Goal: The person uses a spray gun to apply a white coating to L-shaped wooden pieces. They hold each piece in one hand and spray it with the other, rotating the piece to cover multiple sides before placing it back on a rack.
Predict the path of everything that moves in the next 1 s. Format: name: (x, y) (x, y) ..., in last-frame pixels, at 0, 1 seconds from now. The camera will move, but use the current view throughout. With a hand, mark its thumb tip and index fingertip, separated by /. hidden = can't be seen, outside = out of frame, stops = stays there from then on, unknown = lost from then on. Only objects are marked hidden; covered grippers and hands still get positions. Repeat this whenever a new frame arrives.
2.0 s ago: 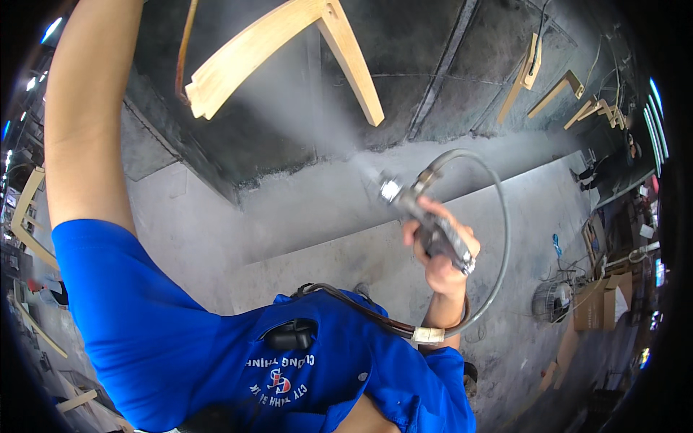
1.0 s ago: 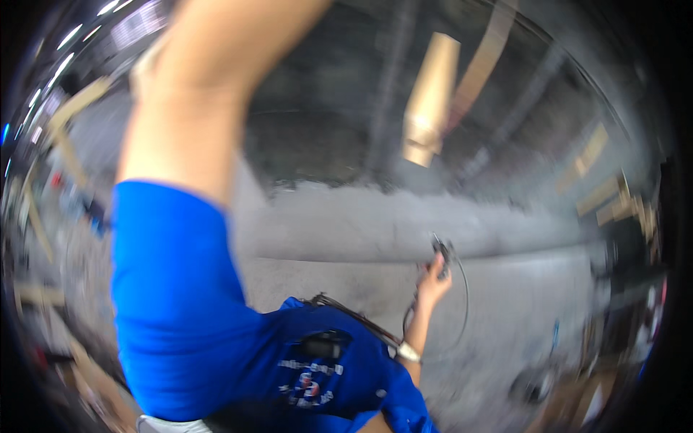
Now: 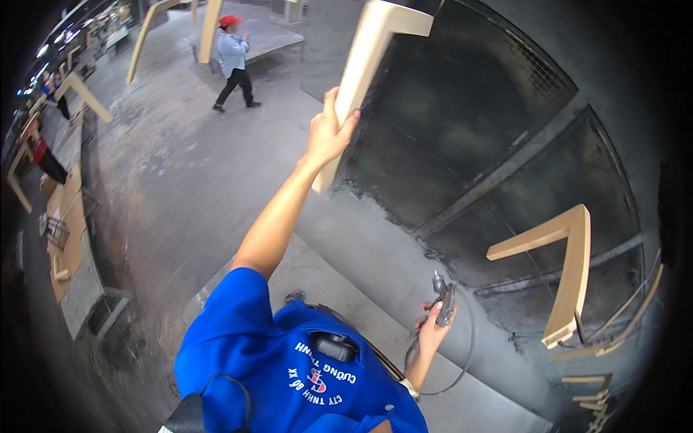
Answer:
metal spray gun: (444, 298) (517, 218)
L-shaped wooden piece: (375, 27) (402, 31)
left hand: (358, 109)/(342, 91) (362, 101)/(359, 81)
right hand: (440, 300)/(441, 294) (502, 272)/(522, 220)

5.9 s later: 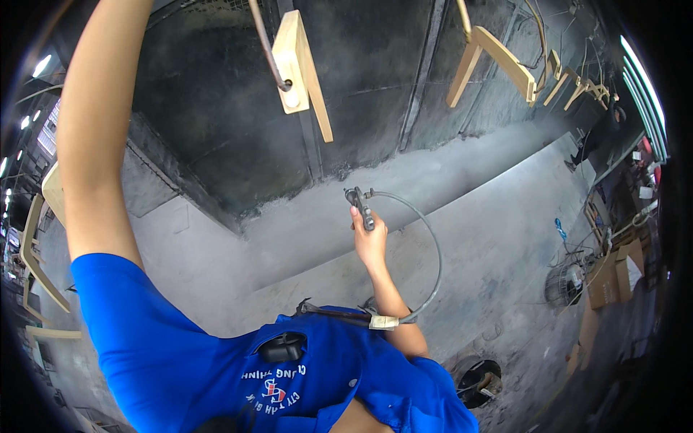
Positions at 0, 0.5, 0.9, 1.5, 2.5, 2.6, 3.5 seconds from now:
metal spray gun: (361, 207) (341, 238) (341, 272) (358, 305) (291, 335) (266, 327) (97, 173)
L-shaped wooden piece: (52, 189) (52, 189) (52, 189) (52, 189) (63, 164) (68, 150) (79, 130)
right hand: (352, 208)/(358, 224) (333, 239)/(341, 238) (332, 271)/(340, 266) (351, 305)/(358, 296) (293, 353)/(297, 325) (263, 348)/(275, 312) (48, 258)/(148, 193)

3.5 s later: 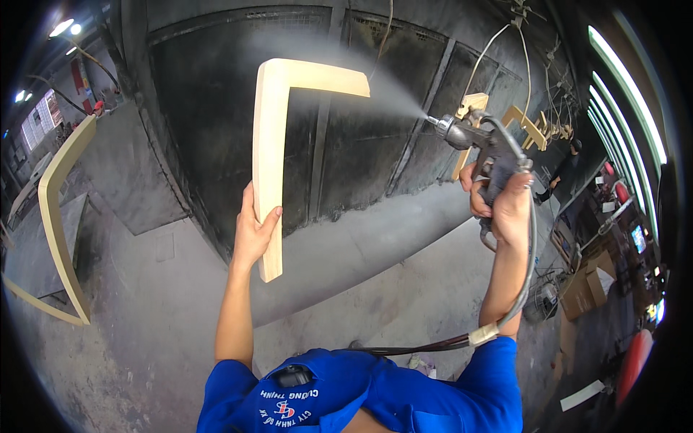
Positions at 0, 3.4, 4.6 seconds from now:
metal spray gun: (485, 146) (499, 222) (462, 197)
L-shaped wooden piece: (273, 78) (409, 71) (517, 138)
left hand: (279, 207)/(260, 178) outside (512, 66)/(520, 53)
right hand: (533, 171)/(471, 169) (505, 234)/(494, 220) (460, 199)/(461, 190)

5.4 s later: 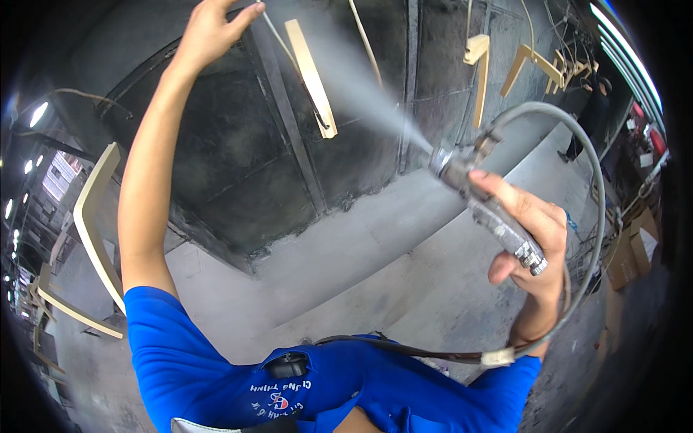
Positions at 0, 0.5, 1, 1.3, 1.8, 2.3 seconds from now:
metal spray gun: (482, 200) (455, 228) (327, 230) (228, 239) (131, 217) (109, 97)
L-shaped wooden piece: (306, 67) (359, 48) stops
L-shaped wooden piece: (84, 211) (84, 211) (78, 217) (84, 214) (85, 187) (111, 181)
left hand: (258, 8)/outside (124, 160)/(99, 150) (120, 251)/(121, 250) (130, 239)/(135, 237) (133, 238)/(122, 228) (136, 241)/(120, 230)
right hand: (476, 289)/(481, 177) (464, 265)/(453, 202) (323, 255)/(330, 220) (233, 280)/(238, 224) (109, 289)/(158, 183) (97, 106)/(127, 102)

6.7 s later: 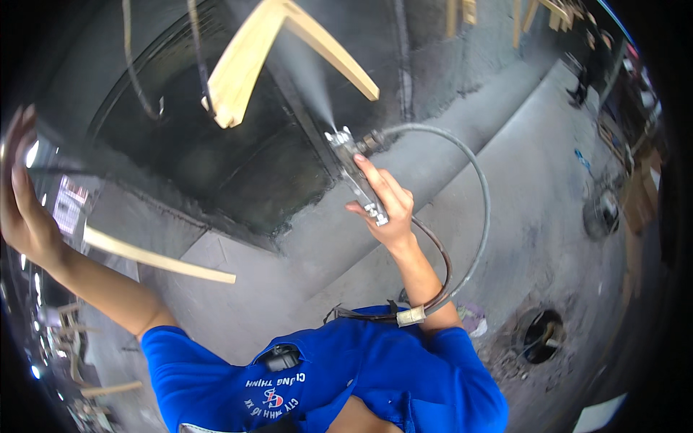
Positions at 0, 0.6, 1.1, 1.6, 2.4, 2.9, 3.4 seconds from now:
metal spray gun: (356, 173) (299, 259) (335, 254) (403, 229) (430, 365) (495, 361) (493, 366)
L-shaped wooden piece: (108, 244) (108, 210) (107, 215) (114, 212) (129, 197) (142, 180) (152, 168)
right hand: (347, 203)/(365, 160) (312, 296)/(294, 237) (343, 311)/(330, 236) (395, 267)/(405, 215) (421, 373)/(431, 352) (502, 373)/(486, 352) (513, 377)/(484, 359)

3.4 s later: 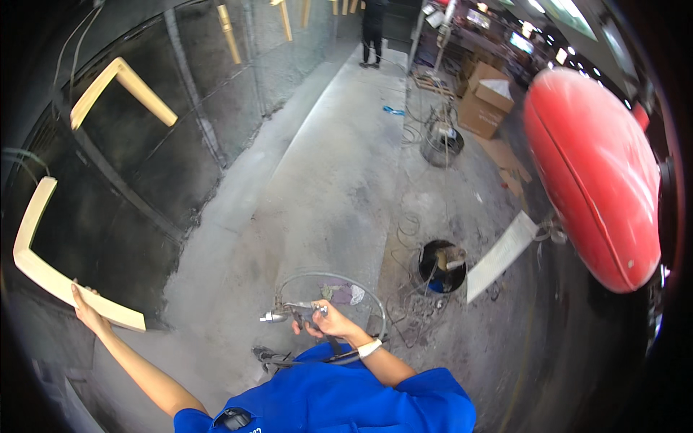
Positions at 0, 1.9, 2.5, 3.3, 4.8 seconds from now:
metal spray gun: (295, 313) (169, 127) (101, 100) (56, 86) (201, 162)
L-shaped wooden piece: (25, 257) (39, 219) (28, 228) (53, 193) hidden
left hand: (73, 286)/(76, 279) (82, 231)/(87, 238) (77, 255)/(74, 260) (79, 256)/(67, 255) unknown
right hand: (318, 312)/(289, 312) (178, 128)/(176, 137) (111, 76)/(112, 104) (52, 86)/(68, 89) (207, 158)/(201, 182)

